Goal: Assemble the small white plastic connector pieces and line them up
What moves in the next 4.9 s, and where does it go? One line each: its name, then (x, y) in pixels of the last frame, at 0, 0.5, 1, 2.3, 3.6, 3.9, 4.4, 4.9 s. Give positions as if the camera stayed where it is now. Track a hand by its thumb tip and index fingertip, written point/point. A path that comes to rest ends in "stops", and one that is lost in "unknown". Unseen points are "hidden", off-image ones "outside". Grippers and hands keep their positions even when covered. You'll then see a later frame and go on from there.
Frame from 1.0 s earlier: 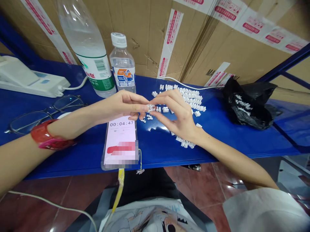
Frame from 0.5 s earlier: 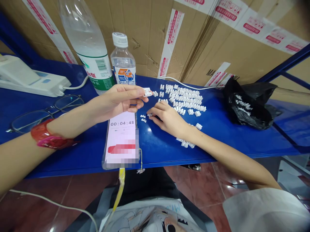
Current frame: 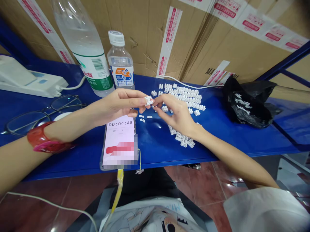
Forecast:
white plastic connector housing: (149, 100) (153, 108) (152, 109) (149, 99) (153, 104) (154, 114) (156, 111) (154, 87)
tiny white connector insert: (150, 117) hidden hidden (151, 118) (155, 106) hidden hidden hidden
left hand: (150, 104)/(151, 104) (154, 110)/(157, 112) (155, 112)/(156, 116) (150, 105)/(152, 102) (153, 111)/(156, 108) (150, 120)/(156, 113) (153, 117)/(153, 121) (145, 94)/(149, 99)
right hand: (156, 107)/(153, 110) (164, 107)/(158, 107) (159, 111)/(154, 113) (155, 117)/(150, 121) (155, 107)/(158, 105) (151, 121)/(153, 109) (154, 118)/(154, 113) (153, 87)/(156, 87)

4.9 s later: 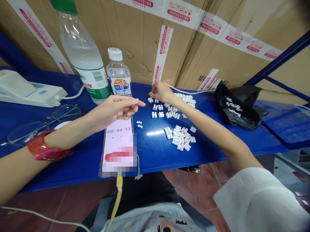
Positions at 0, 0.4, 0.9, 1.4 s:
white plastic connector housing: (167, 130) (167, 130) (153, 114) (139, 100)
left hand: (142, 102)/(145, 106) (144, 102)/(147, 106) (148, 110)/(149, 114) (140, 98)/(142, 101)
right hand: (150, 93)/(152, 94) (158, 118)/(167, 116) (152, 118)/(157, 118) (140, 123)/(146, 120)

